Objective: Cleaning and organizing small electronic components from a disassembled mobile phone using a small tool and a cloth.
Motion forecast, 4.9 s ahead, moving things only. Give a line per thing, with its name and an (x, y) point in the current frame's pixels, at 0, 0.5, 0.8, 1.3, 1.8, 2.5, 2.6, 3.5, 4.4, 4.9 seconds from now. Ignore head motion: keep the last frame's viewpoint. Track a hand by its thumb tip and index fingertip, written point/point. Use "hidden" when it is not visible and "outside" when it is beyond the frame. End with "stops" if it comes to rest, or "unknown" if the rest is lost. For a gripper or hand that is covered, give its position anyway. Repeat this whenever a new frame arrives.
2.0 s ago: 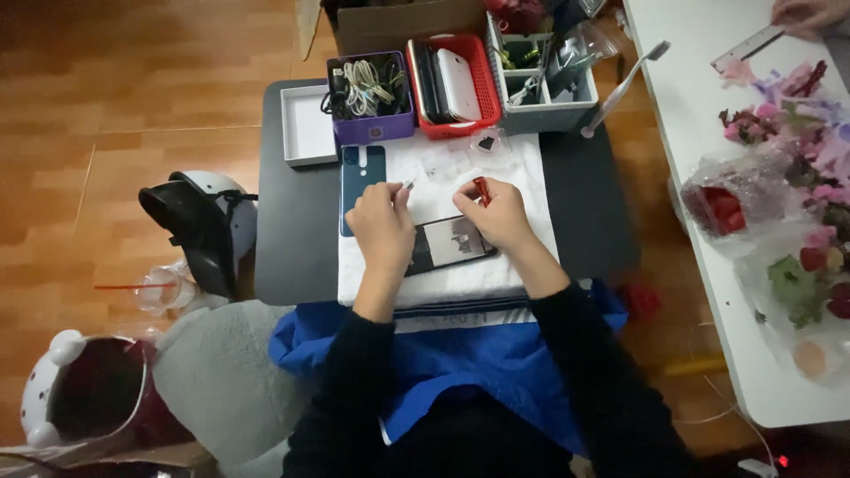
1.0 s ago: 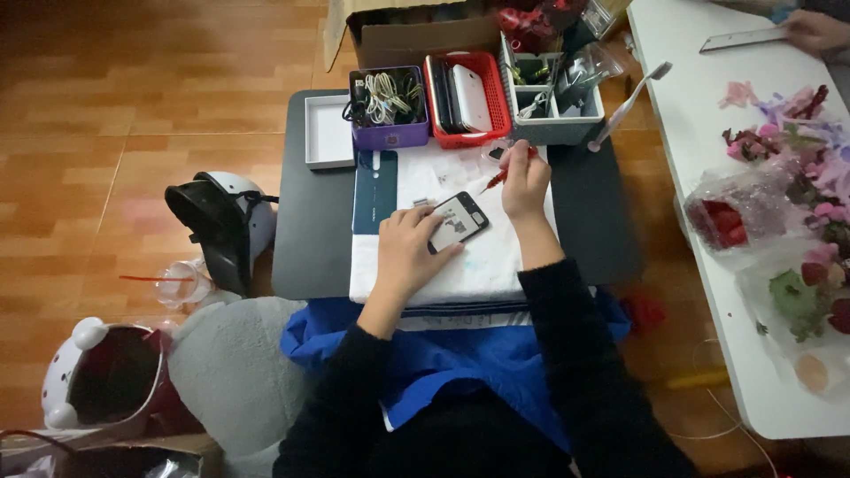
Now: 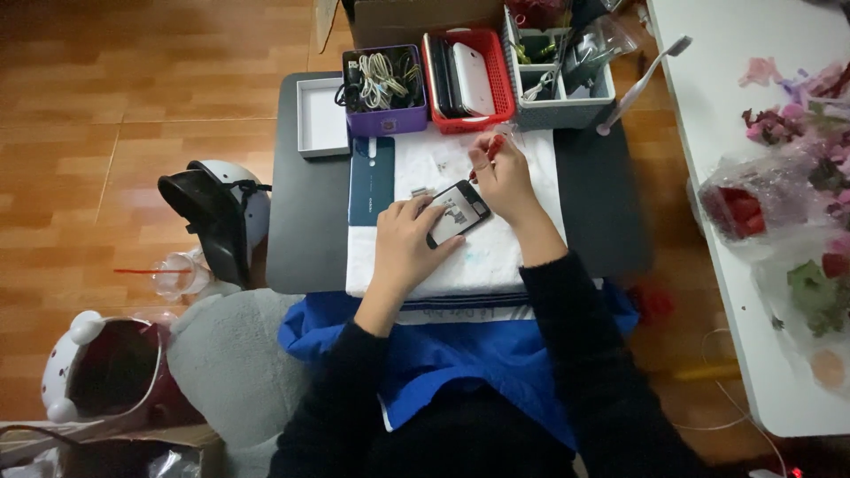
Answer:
red precision screwdriver: (487, 155) (474, 152) (475, 153) (473, 152) (476, 152) (481, 152) (475, 156) (477, 158) (484, 150) (510, 152)
small silver metal component: (420, 193) (420, 193) (420, 193) (420, 193) (420, 193) (420, 193) (420, 193) hidden (461, 180) (468, 183)
left hand: (459, 240)/(443, 210) (458, 240)/(444, 210) (460, 240)/(445, 210) (461, 240)/(444, 210) (460, 240)/(444, 209) (459, 241)/(444, 210) (460, 241)/(444, 210) (444, 220)/(435, 205) (451, 181)/(452, 176) (463, 185)/(464, 178)
right hand: (473, 144)/(473, 151) (449, 161)/(454, 146) (467, 159)/(466, 118) (458, 155)/(467, 125) (456, 159)/(462, 134) (468, 149)/(472, 122) (452, 161)/(465, 132) (465, 150)/(475, 124) (476, 146)/(489, 114) (527, 133)/(542, 101)

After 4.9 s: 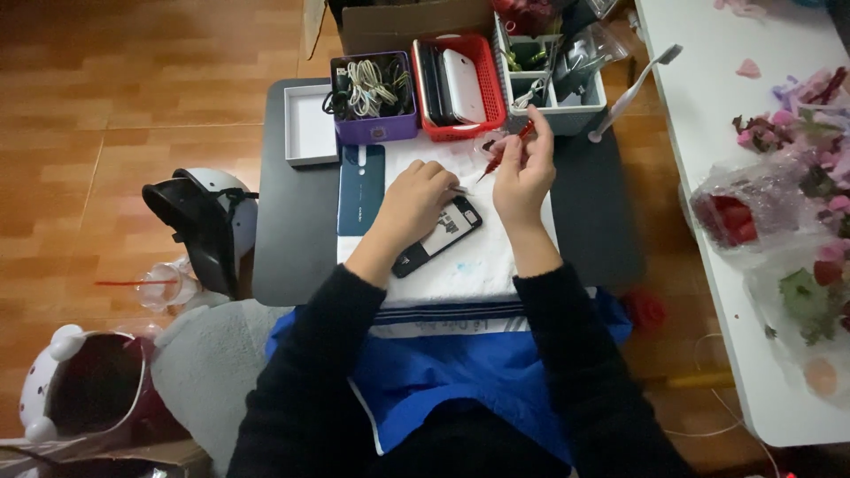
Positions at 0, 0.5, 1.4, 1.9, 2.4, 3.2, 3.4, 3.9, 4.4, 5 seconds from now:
red precision screwdriver: (498, 158) (508, 146) (506, 147) (482, 162) (466, 168) (484, 167) (480, 171) (479, 170) (474, 170) (472, 169)
small silver metal component: (457, 189) hidden hidden (442, 168) (432, 160) (402, 165) stops
left hand: (452, 191)/(453, 184) (448, 191)/(459, 186) (452, 196)/(461, 185) (443, 177)/(439, 152) (435, 170)/(431, 149) (405, 173)/(402, 162) stops
right hand: (516, 139)/(530, 107) (493, 144)/(495, 127) (495, 140)/(491, 129) (460, 166)/(461, 174) (448, 169)/(450, 168) (484, 144)/(477, 168) (480, 147)/(477, 172) (475, 150)/(475, 174) (457, 163)/(459, 172) (466, 158)/(460, 135)

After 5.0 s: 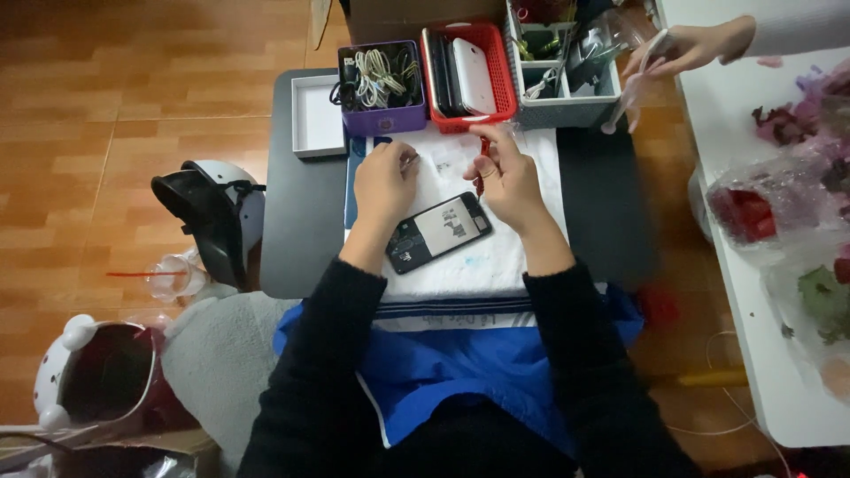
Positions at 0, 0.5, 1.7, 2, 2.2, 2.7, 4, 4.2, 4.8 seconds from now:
red precision screwdriver: (482, 163) (492, 179) (484, 186) (484, 188) (485, 186) (489, 188) (494, 186) (500, 176) (500, 180)
right hand: (476, 152)/(470, 128) (460, 169)/(464, 151) (481, 178)/(474, 162) (470, 182)/(474, 164) (485, 178)/(479, 159) (487, 180)/(483, 157) (481, 178)/(486, 157) (486, 173)/(494, 145) (488, 171)/(487, 152)

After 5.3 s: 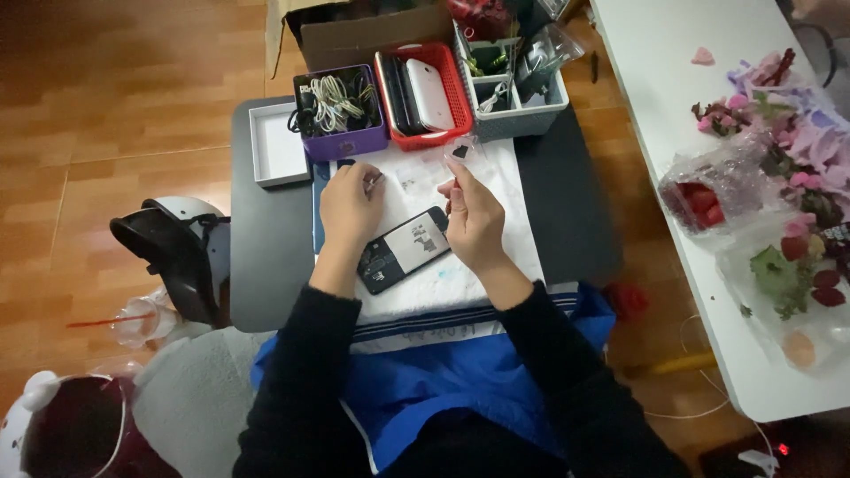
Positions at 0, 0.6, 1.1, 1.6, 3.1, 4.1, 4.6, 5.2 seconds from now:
red precision screwdriver: (453, 190) (453, 197) (456, 196) (454, 189) (483, 182) (463, 194) stops
small silver metal component: (375, 181) (374, 181) (373, 181) (372, 181) hidden (429, 194) (427, 195) (376, 174)
left hand: (379, 186)/(376, 178) (379, 187)/(376, 177) (380, 186)/(376, 177) (379, 185)/(376, 176) (422, 193)/(426, 185) (430, 202)/(436, 183) (431, 203)/(433, 181) (380, 178)/(379, 163)
right hand: (454, 188)/(447, 164) (439, 193)/(440, 168) (440, 192)/(444, 167) (440, 190)/(442, 162) (494, 174)/(506, 145) (443, 193)/(440, 187) (437, 195)/(438, 200) (443, 191)/(444, 200)

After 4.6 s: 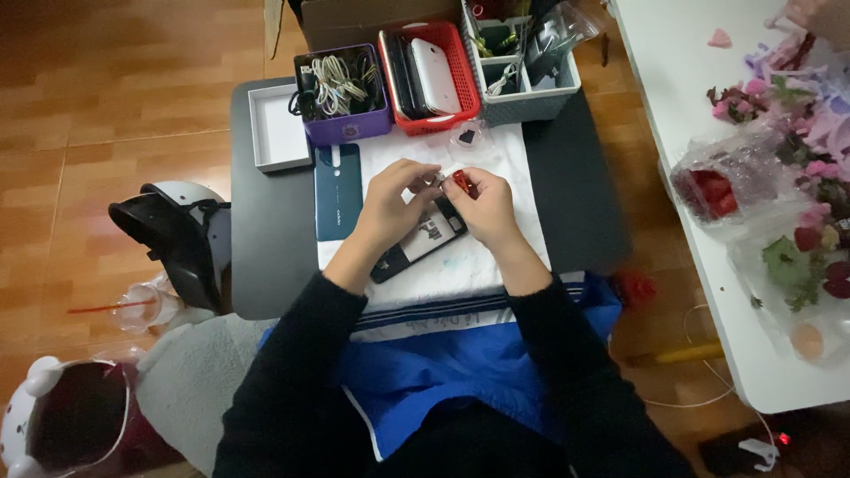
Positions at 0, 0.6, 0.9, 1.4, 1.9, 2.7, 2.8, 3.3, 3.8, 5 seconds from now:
red precision screwdriver: (464, 183) (466, 182) (466, 182) (466, 182) (465, 183) (470, 170) (469, 162) (427, 166) (432, 164) (482, 176)
small silver metal component: (434, 181) (382, 158) (379, 166) stops
left hand: (438, 189)/(441, 166) (386, 163)/(385, 147) (382, 171)/(379, 157) (385, 173)/(383, 159) stops
right hand: (444, 181)/(445, 186) (451, 177)/(451, 186) (451, 179)/(451, 185) (449, 179)/(450, 185) (451, 183)/(450, 190) (456, 172)/(458, 179) (453, 166)/(458, 168) (427, 171)/(425, 167) (424, 162)/(433, 168) (498, 157)/(481, 174)

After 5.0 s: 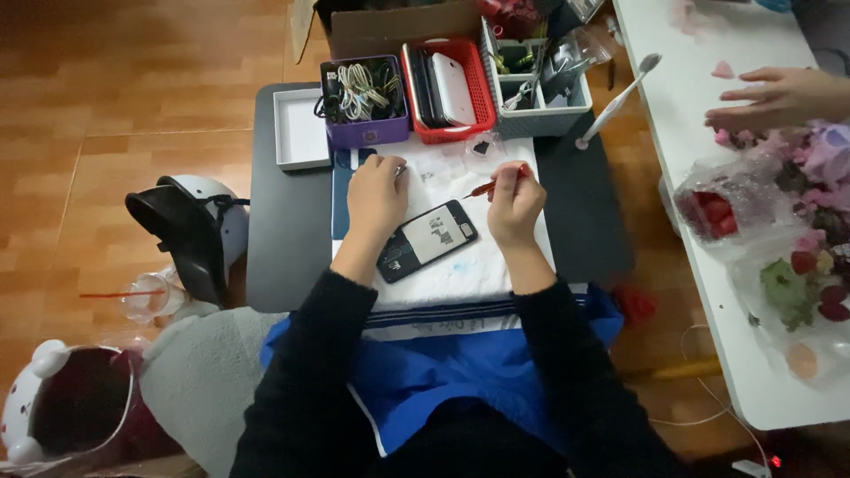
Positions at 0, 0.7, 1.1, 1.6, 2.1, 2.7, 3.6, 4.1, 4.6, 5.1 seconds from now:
red precision screwdriver: (495, 185) (489, 200) (481, 201) (473, 199) (477, 200) (471, 220) (462, 222) (462, 221) (466, 218) (474, 212)
right hand: (512, 167)/(494, 183) (504, 178)/(489, 198) (488, 183)/(479, 202) (461, 192)/(466, 203) (451, 202)/(459, 205) (453, 212)/(465, 188) (445, 213)/(455, 193) (455, 213)/(460, 199) (462, 216)/(466, 201) (475, 209)/(474, 187)

